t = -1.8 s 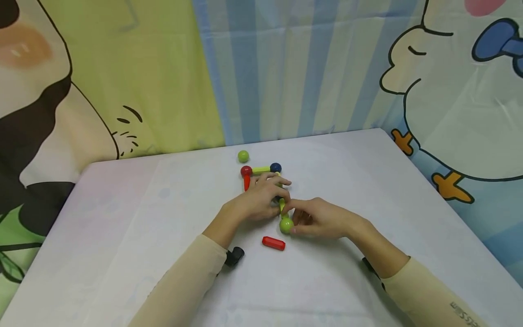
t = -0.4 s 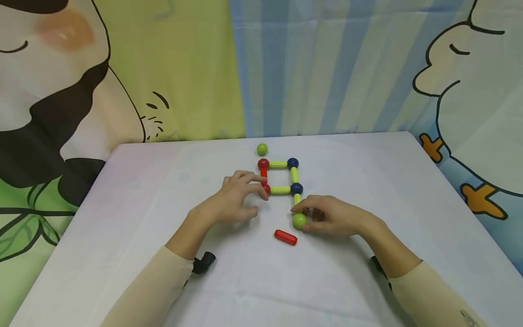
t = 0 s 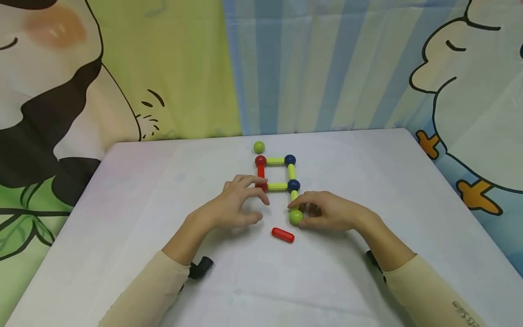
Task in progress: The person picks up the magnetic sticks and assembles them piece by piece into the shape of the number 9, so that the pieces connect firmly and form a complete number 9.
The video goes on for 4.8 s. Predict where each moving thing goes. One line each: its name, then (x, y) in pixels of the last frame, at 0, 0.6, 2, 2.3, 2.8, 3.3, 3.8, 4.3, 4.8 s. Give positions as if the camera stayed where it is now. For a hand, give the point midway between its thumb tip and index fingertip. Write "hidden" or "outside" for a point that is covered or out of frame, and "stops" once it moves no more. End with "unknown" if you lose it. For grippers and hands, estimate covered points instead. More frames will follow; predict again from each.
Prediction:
left hand: (261, 212) (272, 229) (270, 240) (262, 226) (247, 198) (245, 173) (246, 156) (252, 147) (254, 154)

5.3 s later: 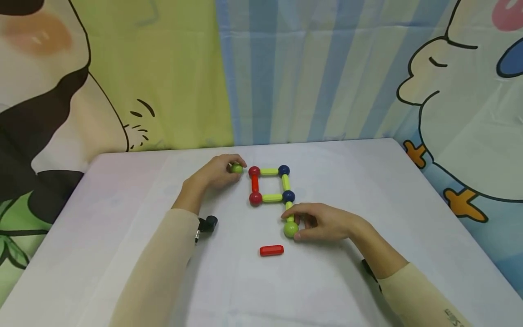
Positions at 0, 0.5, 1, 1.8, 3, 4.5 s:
green magnetic ball: (237, 168) (234, 181) (232, 198) (228, 213) stops
left hand: (239, 172) (238, 185) (237, 202) (233, 219) (263, 248) (272, 246)

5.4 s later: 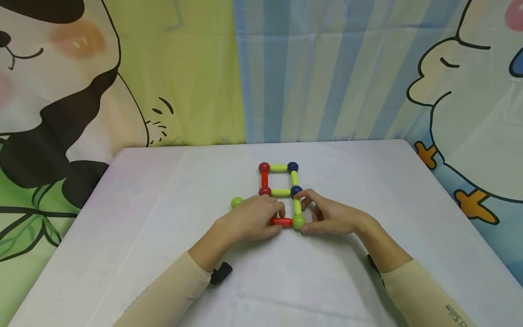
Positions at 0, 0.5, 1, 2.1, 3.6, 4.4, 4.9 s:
green magnetic ball: (237, 203) hidden hidden (227, 203) (260, 220) (265, 222) (269, 222)
left hand: (279, 226) (262, 217) (240, 209) (231, 205) (263, 222) (269, 226) (272, 227)
right hand: (297, 215) (296, 215) (292, 214) (285, 228) (286, 226) (298, 194) (298, 200)

